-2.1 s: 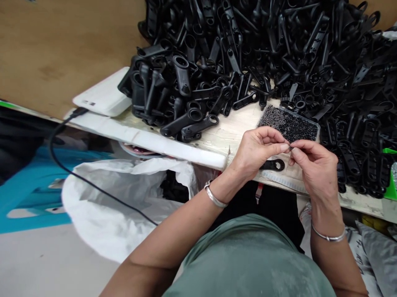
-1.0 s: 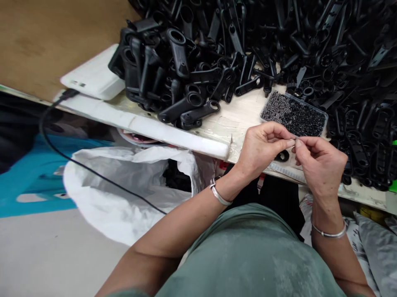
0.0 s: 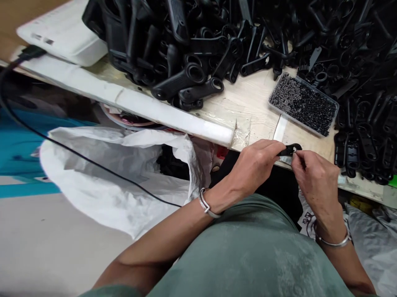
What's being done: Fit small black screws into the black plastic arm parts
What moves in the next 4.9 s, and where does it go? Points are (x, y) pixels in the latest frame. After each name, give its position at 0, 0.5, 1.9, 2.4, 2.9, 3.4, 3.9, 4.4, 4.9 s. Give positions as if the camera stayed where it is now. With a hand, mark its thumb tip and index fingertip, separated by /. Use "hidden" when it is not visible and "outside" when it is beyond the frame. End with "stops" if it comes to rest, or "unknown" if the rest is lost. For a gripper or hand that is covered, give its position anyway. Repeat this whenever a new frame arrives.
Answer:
left hand: (277, 153)/(286, 155) (279, 153)/(287, 154) (280, 158)/(288, 159) (277, 155)/(285, 158) (273, 154)/(287, 156) (275, 154)/(291, 151) (272, 159)/(293, 156) (267, 166)/(291, 161) (269, 162)/(291, 159)
right hand: (294, 156)/(292, 159) (296, 153)/(293, 154) (306, 160)/(294, 158) (298, 153)/(303, 161) (315, 151)/(310, 155) (309, 151)/(303, 146) (301, 156)/(302, 147) (300, 159)/(302, 148) (300, 160)/(302, 147)

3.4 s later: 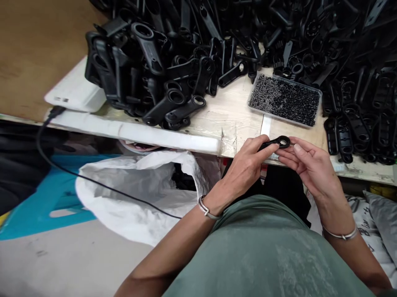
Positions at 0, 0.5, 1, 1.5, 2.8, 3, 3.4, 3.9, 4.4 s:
black plastic arm with ring end: (275, 144) (275, 148) (275, 152) (274, 151) (280, 144) (279, 144) (279, 145) (287, 147) (313, 157)
left hand: (262, 153)/(278, 147) (260, 159)/(279, 152) (257, 165)/(278, 156) (258, 162)/(278, 155) (264, 159)/(283, 149) (263, 159)/(282, 150) (266, 157)/(282, 150) (275, 160)/(289, 145) (296, 186)/(316, 160)
right hand: (291, 144)/(289, 139) (285, 150)/(288, 141) (284, 154)/(288, 142) (284, 154)/(287, 141) (292, 143)/(291, 135) (293, 143)/(290, 134) (290, 145)/(291, 135) (288, 151)/(293, 134) (321, 152)/(323, 132)

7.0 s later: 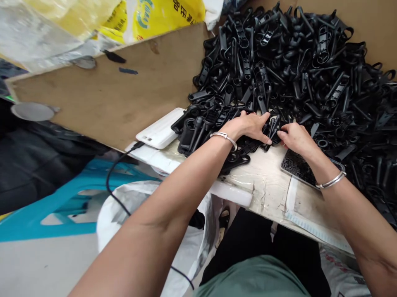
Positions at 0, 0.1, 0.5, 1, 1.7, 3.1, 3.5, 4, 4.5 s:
black plastic arm with ring end: hidden hidden (272, 151) (258, 183) (302, 201) (307, 204) stops
left hand: (270, 144)/(270, 117) (267, 144)/(270, 118) (257, 149)/(273, 133) (249, 160)/(266, 162) (289, 207)/(294, 195) (291, 204)/(296, 199) (293, 193)/(298, 194) (292, 167)/(290, 177) (300, 167)/(304, 173)

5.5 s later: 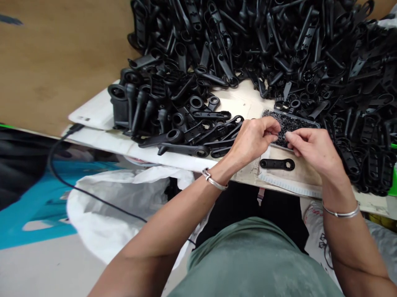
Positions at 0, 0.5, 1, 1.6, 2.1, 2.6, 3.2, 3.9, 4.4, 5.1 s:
small black screw: hidden hidden hidden hidden (301, 141) (291, 153) (287, 160) (289, 163) (290, 163) (295, 165)
left hand: (274, 137)/(280, 134) (272, 136)/(276, 133) (272, 137)/(275, 135) (269, 146)/(279, 140) (273, 146)/(279, 144) (280, 155)/(288, 147) (280, 160)/(292, 150) (285, 162)/(294, 151) (284, 163)/(292, 151) (274, 164)/(287, 150)
right hand: (285, 134)/(288, 148) (283, 135)/(281, 137) (308, 143)/(306, 144) (303, 147)/(300, 148) (301, 141)/(297, 141) (291, 158)/(296, 153) (286, 164)/(288, 160) (289, 164)/(288, 162) (290, 166)/(287, 163) (296, 168)/(294, 166)

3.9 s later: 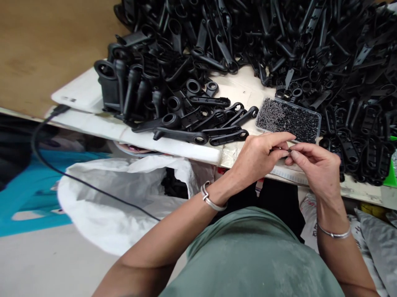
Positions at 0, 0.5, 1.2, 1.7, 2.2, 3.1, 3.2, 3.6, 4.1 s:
small black screw: (290, 151) (290, 151) (295, 153) (292, 159) hidden hidden hidden hidden hidden
left hand: (285, 151)/(295, 139) (285, 151)/(293, 139) (275, 152)/(288, 137) (269, 160)/(279, 158) (272, 160)/(280, 158) (269, 161)/(275, 169) (269, 161)/(275, 169) (267, 161)/(276, 169) (265, 161)/(274, 170)
right hand: (290, 152)/(289, 151) (290, 155)/(287, 152) (296, 157)/(294, 155) (295, 163)/(291, 163) (290, 163)/(288, 167) (292, 162)/(292, 170) (291, 161)/(291, 170) (292, 160)/(293, 167) (287, 159)/(283, 165)

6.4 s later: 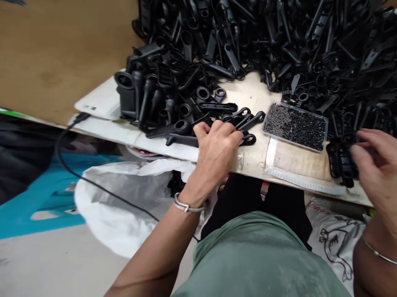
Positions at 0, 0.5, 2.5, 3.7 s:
black plastic arm with ring end: (243, 140) (279, 157) (279, 162) (277, 161)
black plastic arm with ring end: (229, 136) (229, 136) (229, 136) (248, 143)
left hand: (239, 135)/(240, 144) (276, 150)/(273, 156) (278, 168)/(278, 165) (243, 137)/(241, 151)
right hand: (349, 147)/(347, 133) (304, 137)/(302, 135) (291, 168)/(285, 172) (295, 163)/(290, 162)

